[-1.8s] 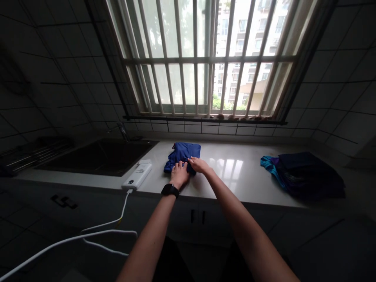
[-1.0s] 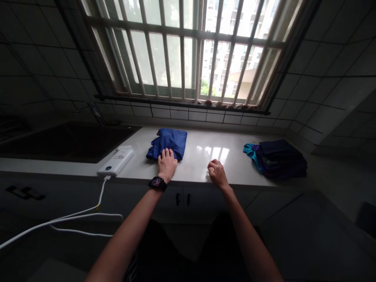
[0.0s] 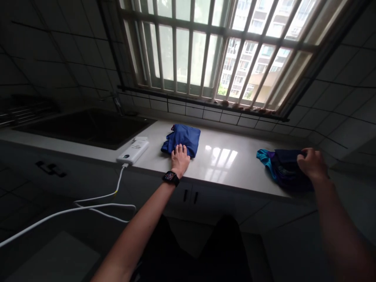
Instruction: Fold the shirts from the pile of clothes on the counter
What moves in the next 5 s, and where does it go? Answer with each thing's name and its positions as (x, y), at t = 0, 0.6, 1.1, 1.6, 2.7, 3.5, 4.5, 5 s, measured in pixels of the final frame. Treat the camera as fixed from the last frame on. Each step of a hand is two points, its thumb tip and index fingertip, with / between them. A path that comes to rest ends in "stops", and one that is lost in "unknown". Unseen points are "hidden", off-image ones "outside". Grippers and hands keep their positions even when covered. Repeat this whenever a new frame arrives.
dark navy T-shirt with patterned shoulders: (292, 161) (288, 151) (227, 149) (224, 157) (228, 160) (244, 155) (226, 163) (226, 170)
left hand: (186, 154)/(184, 146) (186, 154)/(184, 145) (186, 154)/(184, 145) (186, 154)/(184, 145) (207, 171)/(204, 170) (207, 167)/(210, 160) (212, 173)/(212, 169) (213, 168)/(213, 156)
right hand: (295, 156)/(298, 157) (305, 116)/(304, 118) (249, 114)/(251, 115) (223, 168)/(227, 164) (227, 170)/(234, 176) (255, 118)/(254, 122) (223, 172)/(226, 165) (238, 162)/(228, 162)

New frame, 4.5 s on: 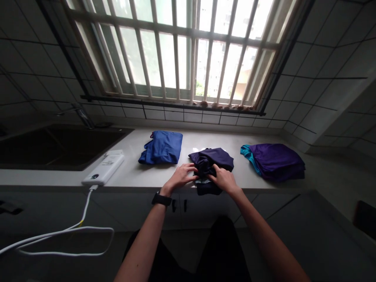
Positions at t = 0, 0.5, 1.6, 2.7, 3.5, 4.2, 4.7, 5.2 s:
dark navy T-shirt with patterned shoulders: (210, 165) (210, 173) (213, 161) (205, 173) (205, 172) (203, 171) (202, 172) (203, 174)
left hand: (198, 178)/(198, 174) (198, 173)/(197, 160) (187, 136)/(183, 127) (177, 137)/(176, 134) (183, 167)/(179, 151) (179, 163)/(178, 158) (178, 163)/(178, 160) (174, 162)/(177, 157)
right hand: (209, 175)/(212, 167) (221, 163)/(212, 164) (230, 139)/(231, 133) (219, 157)/(222, 159) (200, 169)/(201, 156) (199, 169)/(198, 169) (203, 167)/(202, 171) (210, 166)/(206, 173)

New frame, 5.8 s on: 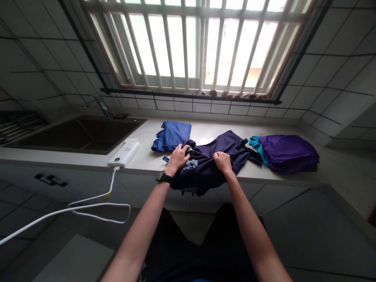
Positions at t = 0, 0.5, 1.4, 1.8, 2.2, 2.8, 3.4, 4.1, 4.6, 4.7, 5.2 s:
dark navy T-shirt with patterned shoulders: (210, 163) (208, 163) (209, 163) (208, 161) (212, 165) (214, 154) (208, 139) (213, 153) (206, 156) (208, 157) (207, 167)
left hand: (189, 153)/(190, 147) (190, 155)/(195, 149) (194, 162)/(191, 155) (183, 137)/(183, 142) (205, 151)/(203, 149) (200, 161)/(202, 154) (154, 112)/(146, 113) unknown
right hand: (216, 154)/(212, 160) (212, 156)/(209, 147) (220, 146)/(218, 149) (221, 148)/(217, 150) (197, 160)/(197, 141) (218, 122)/(222, 119) (250, 129)/(251, 128) (260, 92)/(252, 99) (241, 117)/(242, 116) (241, 120)/(242, 117) (224, 148)/(230, 144)

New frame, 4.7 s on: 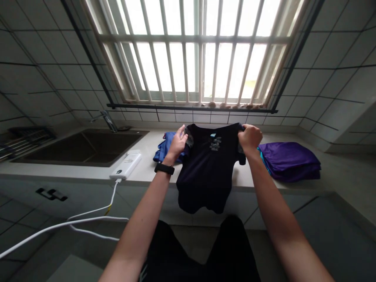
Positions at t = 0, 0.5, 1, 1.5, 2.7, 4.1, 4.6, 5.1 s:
dark navy T-shirt with patterned shoulders: (209, 167) (209, 177) (212, 177) stops
left hand: (189, 138)/(187, 128) (189, 154)/(194, 155) (207, 162)/(208, 154) (208, 164)/(207, 157) (206, 162)/(204, 156) (192, 149)/(194, 146) (203, 158)/(201, 152) (203, 158)/(202, 152)
right hand: (240, 130)/(241, 127) (225, 157)/(231, 153) (234, 155)/(237, 152) (213, 157)/(212, 152) (243, 153)/(241, 149) (216, 158)/(214, 153) (219, 156)/(219, 151) (250, 162)/(250, 161)

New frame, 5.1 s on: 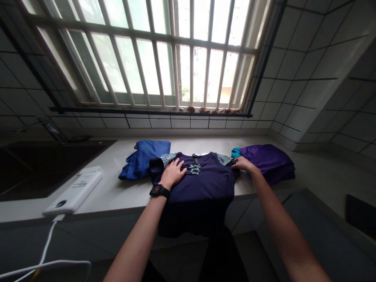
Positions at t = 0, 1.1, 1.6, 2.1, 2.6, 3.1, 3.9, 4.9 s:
left hand: (185, 168)/(183, 161) (185, 168)/(183, 161) (182, 166)/(182, 158) (174, 165)/(171, 166) (179, 171)/(178, 167) (180, 164)/(180, 162) (169, 185)/(180, 178) (169, 192)/(173, 190)
right hand: (233, 167)/(233, 166) (217, 173)/(214, 167) (207, 169)/(208, 161) (207, 169)/(208, 161) (215, 162)/(211, 162) (212, 165)/(211, 164) (217, 178)/(213, 174) (235, 188)/(226, 182)

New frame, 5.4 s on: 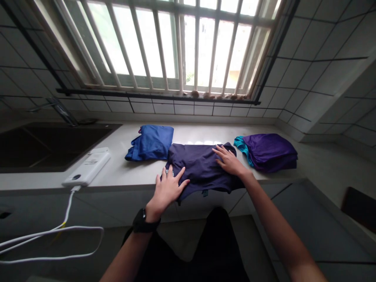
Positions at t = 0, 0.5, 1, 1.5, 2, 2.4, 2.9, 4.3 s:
dark navy T-shirt with patterned shoulders: (203, 168) (210, 162) (212, 164) (208, 161) (206, 165) (205, 158) (207, 159) (196, 163)
left hand: (183, 177)/(181, 166) (186, 159)/(191, 153) (195, 165)/(196, 160) (196, 182)/(200, 167) (178, 180)/(186, 176) (190, 152)/(192, 145) (193, 161)/(191, 149) (187, 185)/(195, 172)
right hand: (218, 160)/(212, 151) (220, 159)/(221, 153) (218, 165)/(227, 166) (226, 193)/(219, 172) (237, 182)/(226, 174) (218, 155)/(219, 146) (210, 168)/(211, 159) (207, 185)/(198, 173)

